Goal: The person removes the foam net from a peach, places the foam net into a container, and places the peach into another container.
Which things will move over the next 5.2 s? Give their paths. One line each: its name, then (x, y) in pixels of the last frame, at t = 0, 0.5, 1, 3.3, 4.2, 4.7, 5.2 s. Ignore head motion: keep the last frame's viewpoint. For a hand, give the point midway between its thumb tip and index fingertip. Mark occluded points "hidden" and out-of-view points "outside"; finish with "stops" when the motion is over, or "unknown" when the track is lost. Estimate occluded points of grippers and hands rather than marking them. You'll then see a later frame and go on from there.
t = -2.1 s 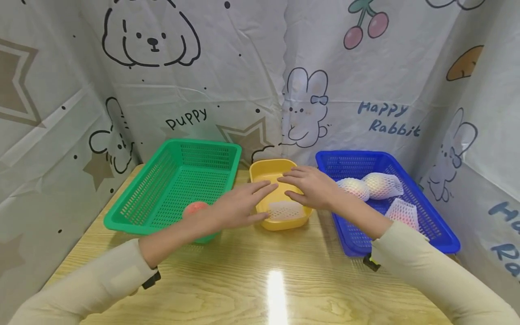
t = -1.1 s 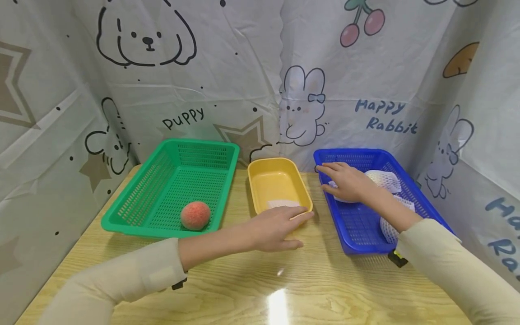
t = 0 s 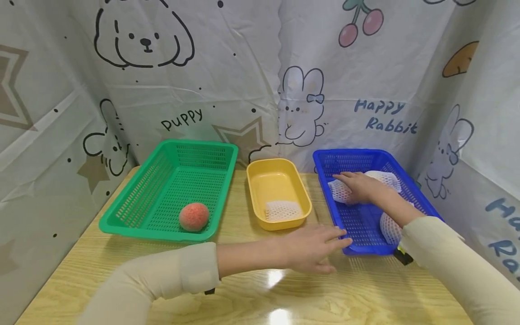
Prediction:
left hand: (335, 252) (335, 254) (337, 250) (344, 247) stops
right hand: (331, 188) (334, 189) (332, 188) (343, 199) (346, 201) (346, 201) (347, 194)

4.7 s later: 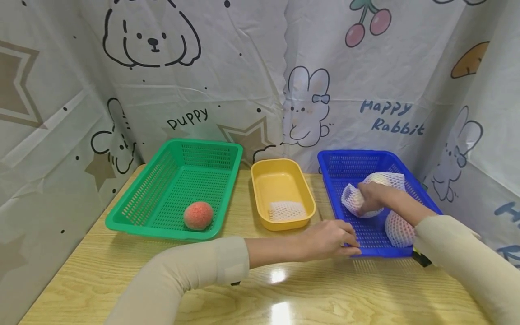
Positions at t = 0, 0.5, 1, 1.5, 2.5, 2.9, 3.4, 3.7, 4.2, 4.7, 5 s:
pale yellow and pink peach: (360, 200) (363, 196) (362, 190) (365, 183) (335, 185) (322, 193) (309, 203) (300, 211) (294, 222) (290, 233) (288, 239)
white foam net sleeve: (355, 200) (358, 196) (357, 190) (361, 183) (331, 185) (318, 192) (304, 202) (296, 212) (291, 222) (287, 233) (284, 239)
left hand: (349, 249) (350, 249) (350, 249) (347, 244) (311, 213) (301, 208) (286, 212) (277, 219) (268, 228) (266, 233) (266, 237)
right hand: (350, 202) (351, 195) (352, 191) (353, 184) (326, 185) (312, 192) (299, 202) (293, 211) (288, 222) (285, 231) (282, 237)

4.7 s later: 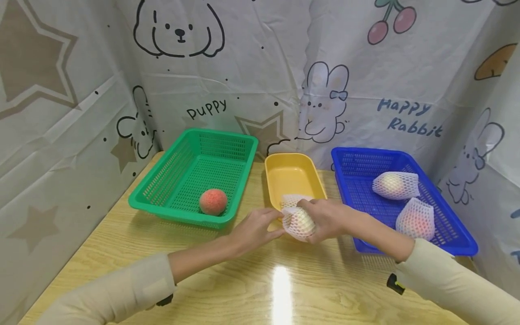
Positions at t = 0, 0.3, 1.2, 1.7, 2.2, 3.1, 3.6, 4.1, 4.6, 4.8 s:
pale yellow and pink peach: (302, 224) (300, 230) (295, 239) (293, 238) (294, 235) (295, 232) stops
white foam net sleeve: (299, 224) (297, 229) (292, 239) (290, 238) (292, 235) (294, 232) stops
left hand: (280, 222) (279, 226) (275, 237) (272, 241) (269, 240) (270, 234) (268, 228) (269, 224) (275, 225) (277, 225)
right hand: (297, 222) (294, 228) (290, 238) (289, 238) (289, 233) (290, 228) (295, 224) (308, 222) (305, 227) (300, 229)

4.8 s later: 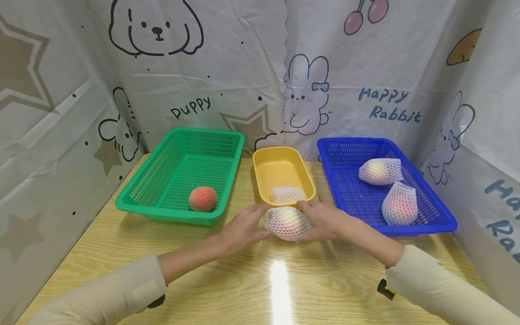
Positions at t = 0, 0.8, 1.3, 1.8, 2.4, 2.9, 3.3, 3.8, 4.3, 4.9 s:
pale yellow and pink peach: (288, 222) (282, 224) (283, 224) (286, 215) (284, 209) (280, 205) (277, 202) (272, 197) (265, 194) (255, 185)
white foam net sleeve: (288, 223) (281, 224) (281, 225) (284, 217) (283, 211) (279, 206) (276, 203) (277, 199) (274, 193) (274, 183)
left hand: (268, 218) (266, 221) (262, 219) (266, 216) (272, 209) (269, 205) (267, 203) (264, 199) (258, 192) (253, 185)
right hand: (290, 221) (277, 223) (280, 223) (282, 216) (279, 208) (276, 203) (273, 201) (276, 197) (277, 189) (278, 179)

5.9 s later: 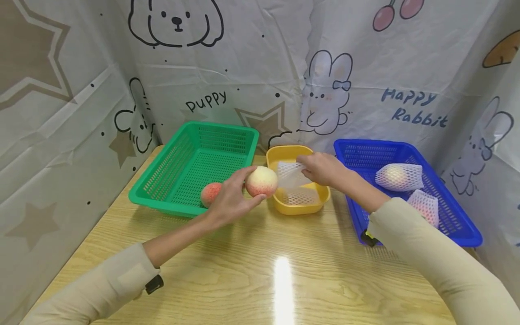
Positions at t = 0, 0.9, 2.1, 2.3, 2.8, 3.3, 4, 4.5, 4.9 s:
pale yellow and pink peach: (262, 182) (260, 182) (247, 172) (240, 169) (231, 165) (226, 164) (223, 164) (221, 163) (220, 161)
left hand: (256, 182) (255, 181) (242, 172) (236, 169) (228, 165) (222, 164) (219, 164) (217, 163) (215, 161)
right hand: (296, 169) (295, 167) (295, 187) (294, 188) (290, 182) (271, 174) (240, 191) (233, 198) (232, 198)

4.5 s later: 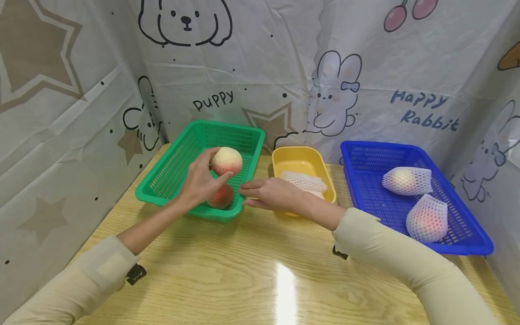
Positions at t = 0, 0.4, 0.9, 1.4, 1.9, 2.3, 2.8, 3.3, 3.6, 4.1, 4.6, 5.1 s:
pale yellow and pink peach: (227, 162) (226, 161) (224, 160) (220, 160) (212, 163) (207, 166) (201, 171) (200, 177) stops
left hand: (223, 162) (221, 161) (221, 160) (218, 160) (210, 161) (205, 163) (199, 168) (198, 174) stops

